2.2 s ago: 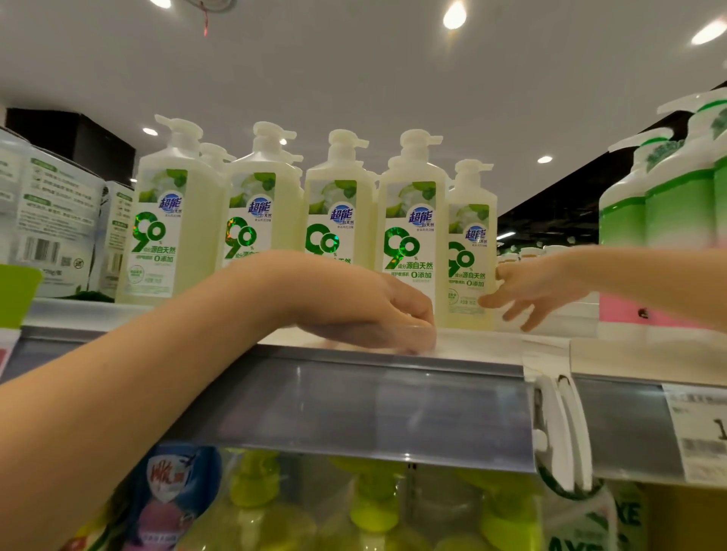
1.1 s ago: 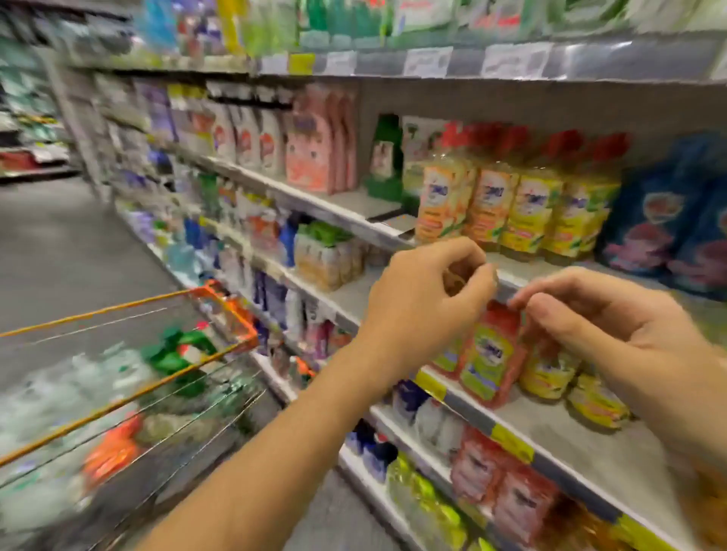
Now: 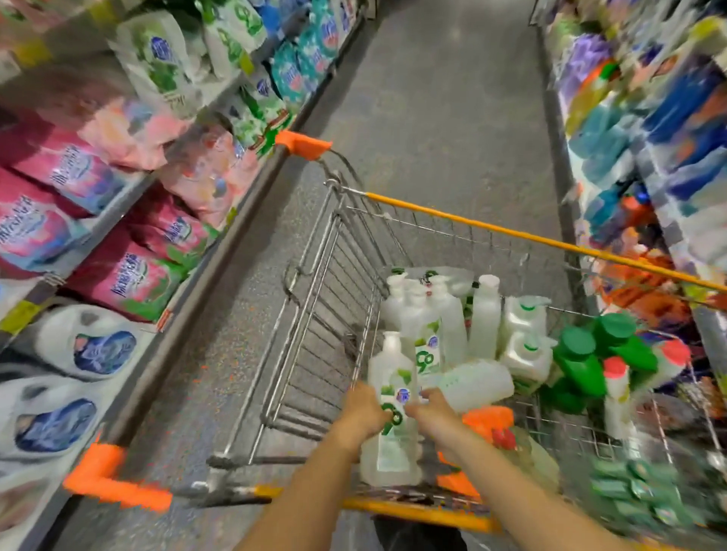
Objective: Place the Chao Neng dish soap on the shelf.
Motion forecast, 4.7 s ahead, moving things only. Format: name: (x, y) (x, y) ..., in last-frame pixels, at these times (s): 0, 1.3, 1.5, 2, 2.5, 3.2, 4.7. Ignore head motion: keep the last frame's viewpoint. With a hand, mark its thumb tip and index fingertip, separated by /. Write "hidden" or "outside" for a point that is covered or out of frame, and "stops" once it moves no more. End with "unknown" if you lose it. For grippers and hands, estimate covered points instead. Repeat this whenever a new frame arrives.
Chao Neng dish soap pump bottle: (392, 407) (418, 351) (434, 344) hidden hidden hidden hidden
left hand: (397, 416)/(386, 401) (422, 345)/(393, 325) (437, 336)/(403, 319) unknown
right hand: (402, 407)/(415, 393) (427, 344)/(444, 327) (448, 345)/(464, 308) unknown

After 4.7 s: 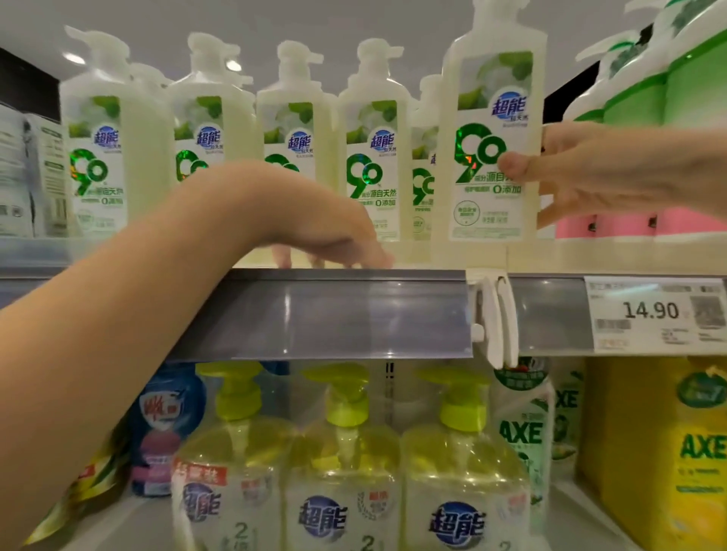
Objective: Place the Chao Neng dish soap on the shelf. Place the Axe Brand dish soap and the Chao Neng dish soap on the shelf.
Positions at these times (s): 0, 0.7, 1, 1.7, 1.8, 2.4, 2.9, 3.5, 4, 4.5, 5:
Chao Neng dish soap pump bottle: (493, 134) (457, 159) (458, 177) stops
right hand: (488, 170)/(488, 192) (456, 196)/(459, 193) (455, 219)/(472, 218) unknown

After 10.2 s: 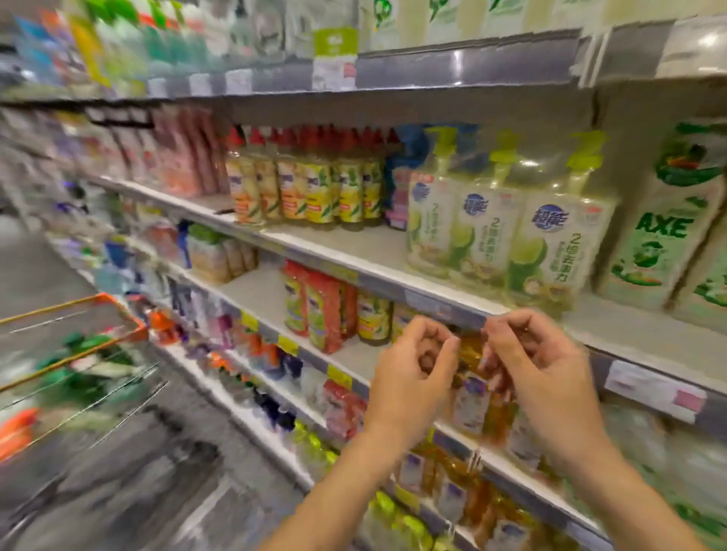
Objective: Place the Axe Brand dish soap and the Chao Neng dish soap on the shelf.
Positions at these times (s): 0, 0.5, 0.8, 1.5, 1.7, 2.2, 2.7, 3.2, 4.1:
Chao Neng dish soap pump bottle: hidden outside outside outside outside outside outside outside (1, 265)
left hand: (458, 337)/(453, 349) (75, 329)/(75, 338) outside outside outside outside outside outside outside/(8, 269)
right hand: (491, 325)/(480, 338) (120, 312)/(118, 329) (31, 317)/(35, 331) outside outside outside outside outside (10, 265)/(10, 254)

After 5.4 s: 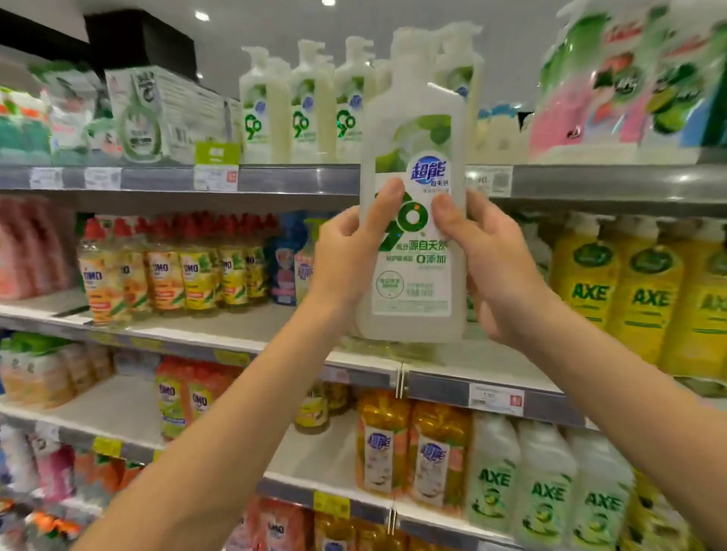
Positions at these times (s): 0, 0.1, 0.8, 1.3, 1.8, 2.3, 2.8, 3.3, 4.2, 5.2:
Chao Neng dish soap pump bottle: (412, 199) (423, 143) (451, 74) (454, 84) (453, 95) stops
left hand: (401, 192)/(408, 212) (415, 129)/(420, 156) (444, 90)/(438, 101) (436, 148)/(425, 155) (429, 152)/(422, 159) (429, 135)/(428, 137) (361, 170)/(356, 189) outside outside outside
right hand: (435, 198)/(424, 184) (445, 136)/(434, 131) (454, 77)/(457, 67) (456, 112)/(457, 87) (452, 122)/(456, 101) (457, 126)/(465, 128) (401, 136)/(393, 141) outside outside outside

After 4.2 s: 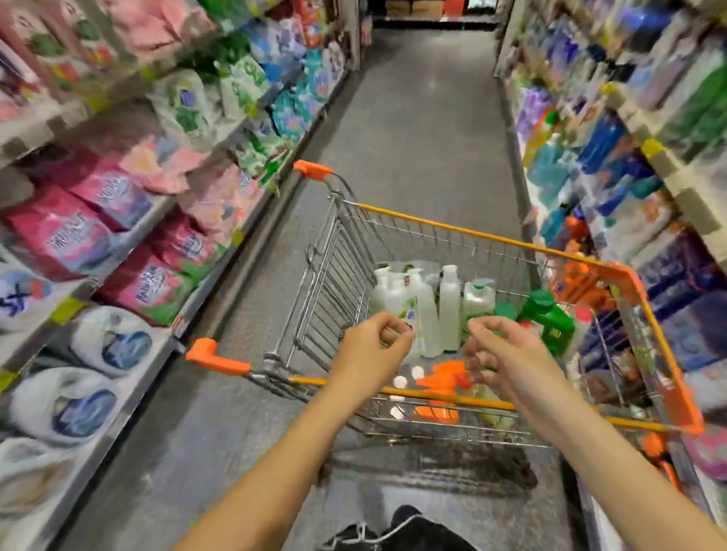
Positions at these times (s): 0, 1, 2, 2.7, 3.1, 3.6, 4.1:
Chao Neng dish soap pump bottle: (400, 304) (401, 311) (446, 254) (538, 399) hidden hidden hidden
left hand: (410, 332)/(409, 338) (410, 311)/(388, 295) (448, 243)/(439, 220) (566, 357)/(546, 306) unknown
right hand: (467, 323)/(466, 329) (422, 309)/(419, 307) (442, 267)/(452, 252) (545, 435)/(554, 358) unknown

